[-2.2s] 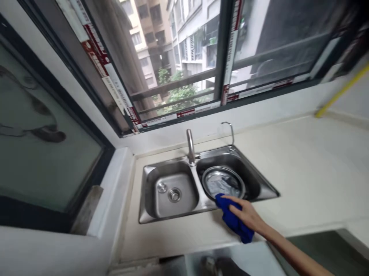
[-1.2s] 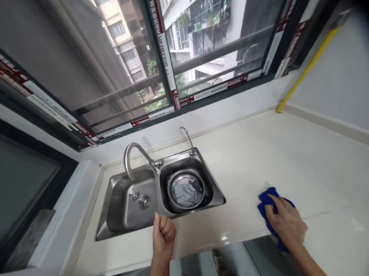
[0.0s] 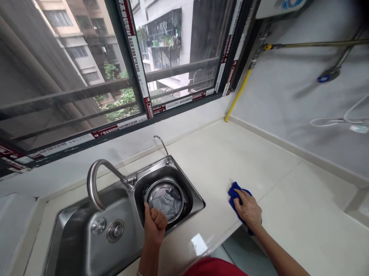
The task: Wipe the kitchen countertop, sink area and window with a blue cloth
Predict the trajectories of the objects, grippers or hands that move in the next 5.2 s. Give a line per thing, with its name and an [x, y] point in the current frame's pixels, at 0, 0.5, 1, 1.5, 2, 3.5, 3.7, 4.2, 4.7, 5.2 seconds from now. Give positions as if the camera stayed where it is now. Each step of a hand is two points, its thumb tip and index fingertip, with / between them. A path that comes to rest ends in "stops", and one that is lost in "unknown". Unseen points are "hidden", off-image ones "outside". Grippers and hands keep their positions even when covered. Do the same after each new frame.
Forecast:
blue cloth: [240, 202] [240, 201] [240, 201] [241, 201] [242, 203] [242, 201] [243, 201] [242, 201] [215, 208] [210, 210]
left hand: [147, 204]/[151, 221] [156, 194]/[155, 209] [156, 197]/[159, 215] [153, 207]/[157, 226] [152, 213]/[169, 206] [152, 213]/[163, 206] [154, 213]/[164, 207] [158, 214]/[168, 209] [174, 217]/[182, 219] [174, 214]/[181, 212]
right hand: [237, 197]/[236, 189] [238, 196]/[236, 189] [238, 196]/[236, 189] [238, 197]/[236, 189] [238, 197]/[236, 189] [238, 197]/[236, 188] [237, 197]/[236, 188] [236, 197]/[236, 188] [209, 209]/[206, 197] [204, 211]/[198, 199]

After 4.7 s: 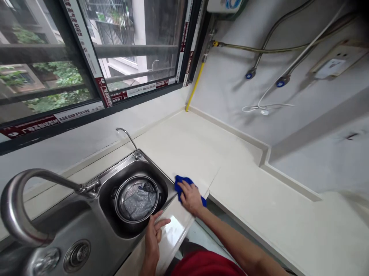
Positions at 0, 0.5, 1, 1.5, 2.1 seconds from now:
blue cloth: [188, 191] [184, 194] [230, 175] [321, 258] [238, 163]
left hand: [152, 214]/[160, 212] [152, 211]/[158, 206] [178, 178]/[177, 179] [180, 165]/[180, 164] [180, 165]/[178, 167]
right hand: [183, 194]/[179, 184] [179, 198]/[172, 188] [227, 173]/[225, 166] [315, 245]/[329, 244] [232, 160]/[235, 156]

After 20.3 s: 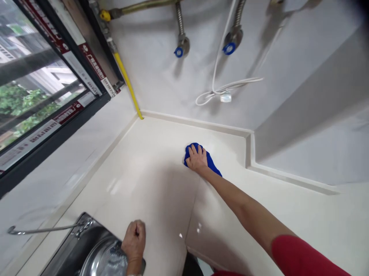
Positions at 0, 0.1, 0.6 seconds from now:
blue cloth: [199, 159] [192, 158] [148, 198]
right hand: [188, 158]/[189, 148] [181, 159]/[182, 148] [137, 211]/[129, 203]

